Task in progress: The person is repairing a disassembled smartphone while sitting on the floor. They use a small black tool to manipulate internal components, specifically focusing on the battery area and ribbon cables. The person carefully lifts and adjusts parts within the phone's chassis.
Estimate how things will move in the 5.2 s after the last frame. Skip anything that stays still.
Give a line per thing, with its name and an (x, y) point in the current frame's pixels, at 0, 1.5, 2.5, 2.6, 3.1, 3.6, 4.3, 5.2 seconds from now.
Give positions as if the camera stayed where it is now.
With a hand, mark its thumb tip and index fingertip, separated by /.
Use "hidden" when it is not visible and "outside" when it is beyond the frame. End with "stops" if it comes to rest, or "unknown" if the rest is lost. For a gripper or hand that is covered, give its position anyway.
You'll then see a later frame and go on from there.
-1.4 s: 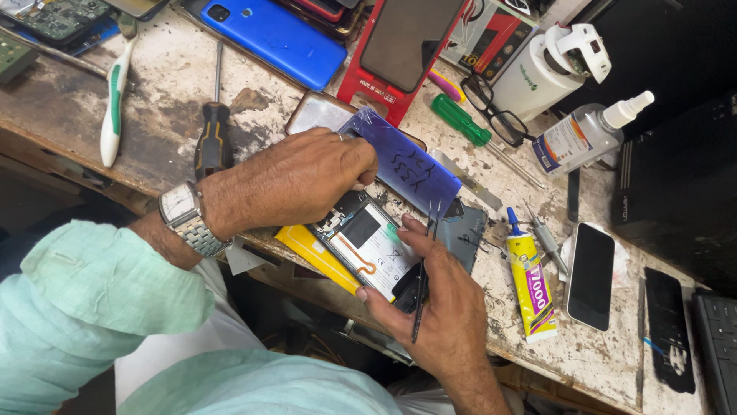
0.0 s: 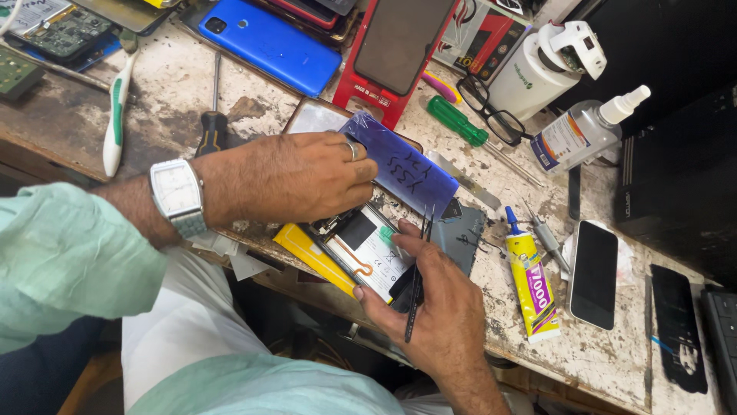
opened smartphone chassis: (366, 248) (358, 242) (358, 240) (359, 241) (357, 237) (356, 235) (355, 235) (353, 229)
left hand: (335, 200)/(348, 190) (330, 194)/(345, 183) (323, 184)/(335, 165) (319, 180)/(334, 161) (323, 169)/(329, 153) (345, 153)/(346, 145) (457, 180)/(430, 170) (392, 148)/(395, 148)
right hand: (361, 293)/(398, 238) (361, 289)/(399, 243) (363, 287)/(400, 243) (363, 288)/(400, 242) (362, 286)/(400, 243) (361, 285)/(400, 243) (360, 282)/(398, 237) (357, 278)/(397, 234)

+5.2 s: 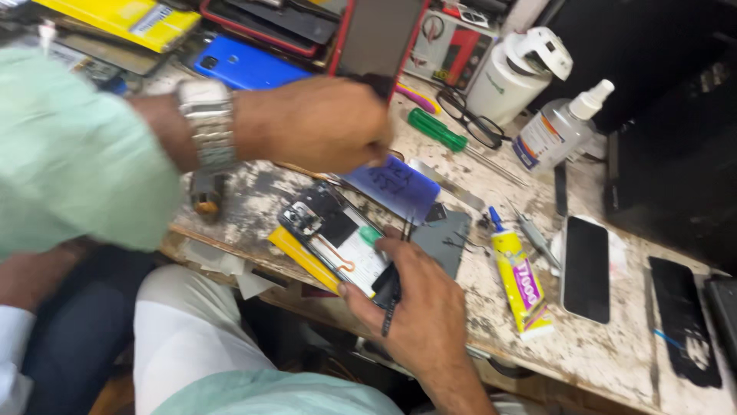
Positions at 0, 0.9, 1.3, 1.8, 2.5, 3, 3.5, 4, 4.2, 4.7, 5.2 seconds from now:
opened smartphone chassis: (340, 240) (342, 241) (343, 237) (342, 244) (346, 241) (340, 241) (326, 248) (309, 249) (307, 244) (304, 237) (305, 232)
black tweezers: (396, 282) (392, 275) (390, 274) (384, 284) (394, 280) (387, 279) (387, 287) (391, 216) (383, 199) (379, 198) (381, 193)
left hand: (373, 160)/(377, 161) (315, 189)/(312, 184) (314, 185)/(302, 168) (365, 167)/(350, 160) (323, 171)/(314, 165) (318, 177)/(309, 175) (307, 279)/(288, 186) (295, 277)/(285, 212) (294, 271)/(285, 211) (294, 264)/(288, 208) (296, 255)/(293, 207)
right hand: (345, 288)/(383, 243) (337, 287)/(378, 244) (339, 283)/(380, 241) (334, 284)/(376, 242) (342, 287)/(383, 246) (338, 289)/(378, 248) (334, 307)/(365, 253) (370, 211)/(370, 192) (355, 202)/(357, 193) (352, 202)/(359, 198) (357, 196)/(363, 194)

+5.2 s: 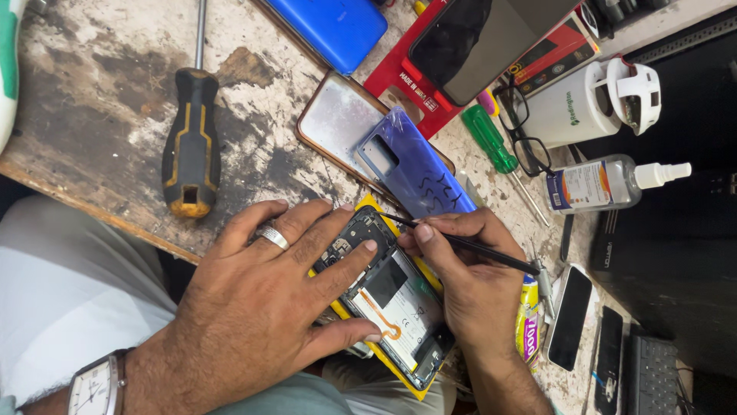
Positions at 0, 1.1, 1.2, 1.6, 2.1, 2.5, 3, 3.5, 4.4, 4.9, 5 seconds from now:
opened smartphone chassis: (386, 300) (395, 307) (394, 307) (393, 309) (395, 308) (395, 304) (399, 302) (420, 284) (400, 333) stops
black tweezers: (463, 242) (456, 232) (455, 231) (457, 236) (463, 242) (459, 236) (499, 263) (463, 234) (429, 236) (432, 255) (437, 257)
left hand: (375, 337)/(363, 246) (375, 344)/(366, 253) (375, 344)/(365, 254) (374, 346)/(367, 253) (375, 343)/(366, 253) (378, 341)/(367, 251) (380, 340)/(370, 252) (411, 333)/(410, 253) (382, 344)/(378, 252) (375, 353)/(364, 256) (375, 352)/(363, 255)
right hand: (428, 231)/(434, 229) (429, 227)/(432, 224) (429, 227)/(432, 225) (431, 230)/(433, 229) (426, 233)/(431, 230) (426, 229)/(431, 226) (449, 244)/(455, 236) (426, 211)/(430, 190) (408, 215)/(410, 206) (392, 229)/(402, 226) (393, 234)/(403, 229)

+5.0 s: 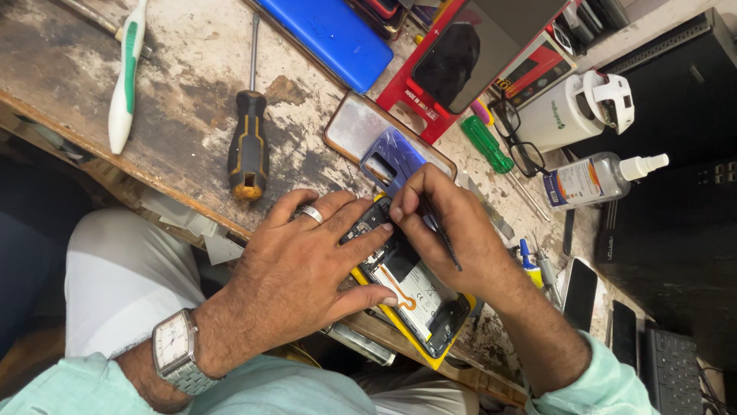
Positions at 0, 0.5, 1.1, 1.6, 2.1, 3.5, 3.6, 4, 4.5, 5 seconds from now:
opened smartphone chassis: (408, 282) (403, 282) (411, 280) (420, 283) (406, 285) (401, 290) (396, 298) (392, 284) (389, 286) (395, 287)
black tweezers: (438, 231) (464, 261) (560, 291) (546, 275) (572, 312) (505, 370) (504, 367) (478, 338) (472, 337) (490, 335)
left hand: (393, 303)/(379, 231) (390, 304)/(378, 230) (381, 297)/(381, 215) (380, 300)/(378, 217) (371, 302)/(343, 183) (404, 327)/(409, 241) (389, 334)/(409, 248) (396, 331)/(407, 246) (385, 330)/(405, 246) (390, 330)/(411, 245)
right hand: (401, 216)/(409, 210) (416, 242)/(427, 234) (518, 266)/(528, 259) (528, 264)/(533, 257) (540, 270)/(529, 242) (479, 347)/(488, 331) (478, 335)/(489, 324) (457, 308)/(470, 307) (449, 303)/(463, 303) (467, 306)/(474, 304)

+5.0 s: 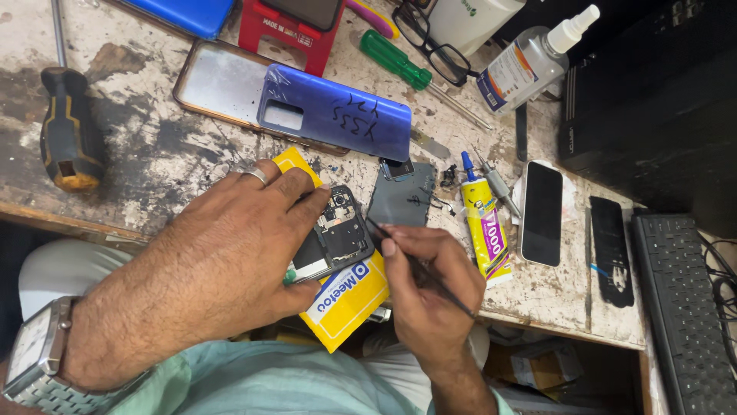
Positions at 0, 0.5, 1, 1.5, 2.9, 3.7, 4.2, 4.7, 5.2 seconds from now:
opened smartphone chassis: (294, 246) (292, 244) (290, 245) (291, 248) (282, 251) (275, 258) (267, 259) stops
black tweezers: (421, 270) (403, 270) (417, 265) (401, 258) (413, 228) (381, 249) (393, 249) (390, 253) (384, 259)
left hand: (311, 292)/(315, 193) (311, 291)/(315, 192) (304, 292)/(313, 193) (308, 297)/(312, 198) (304, 298)/(307, 208) (282, 301)/(329, 217) (264, 295)/(327, 221) stops
right hand: (391, 244)/(398, 240) (378, 244)/(387, 244) (386, 241)/(393, 239) (371, 230)/(380, 230) (374, 199)/(385, 187) (355, 249)/(359, 219) (361, 241)/(364, 215) (353, 253)/(361, 226) (359, 245)/(362, 228)

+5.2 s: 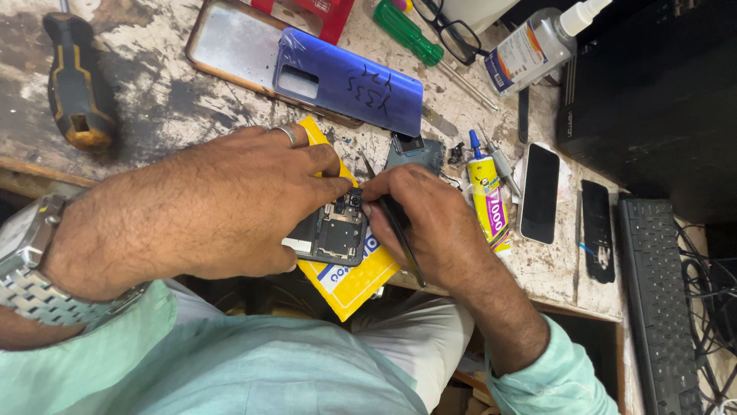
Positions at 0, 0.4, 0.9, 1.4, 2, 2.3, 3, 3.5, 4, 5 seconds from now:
opened smartphone chassis: (286, 222) (284, 222) (284, 225) (285, 223) (286, 224) (287, 224) (290, 225) (284, 228) (242, 211) (229, 207)
black tweezers: (395, 225) (404, 233) (390, 237) (414, 227) (419, 202) (423, 220) (461, 203) (434, 217) (389, 234) (388, 213)
left hand: (282, 259)/(335, 190) (279, 258)/(325, 192) (276, 258)/(328, 192) (277, 262)/(330, 191) (275, 260)/(329, 192) (276, 262)/(331, 194) (276, 259)/(325, 202) (285, 267)/(338, 151) (215, 259)/(155, 171) (307, 286)/(313, 227)
right hand: (370, 212)/(374, 194) (372, 221)/(370, 207) (380, 229)/(369, 216) (379, 211)/(391, 207) (387, 186)/(398, 183) (382, 203)/(397, 192) (400, 171)/(420, 166) (407, 189)/(423, 180) (353, 211)/(359, 190) (354, 194)/(358, 190)

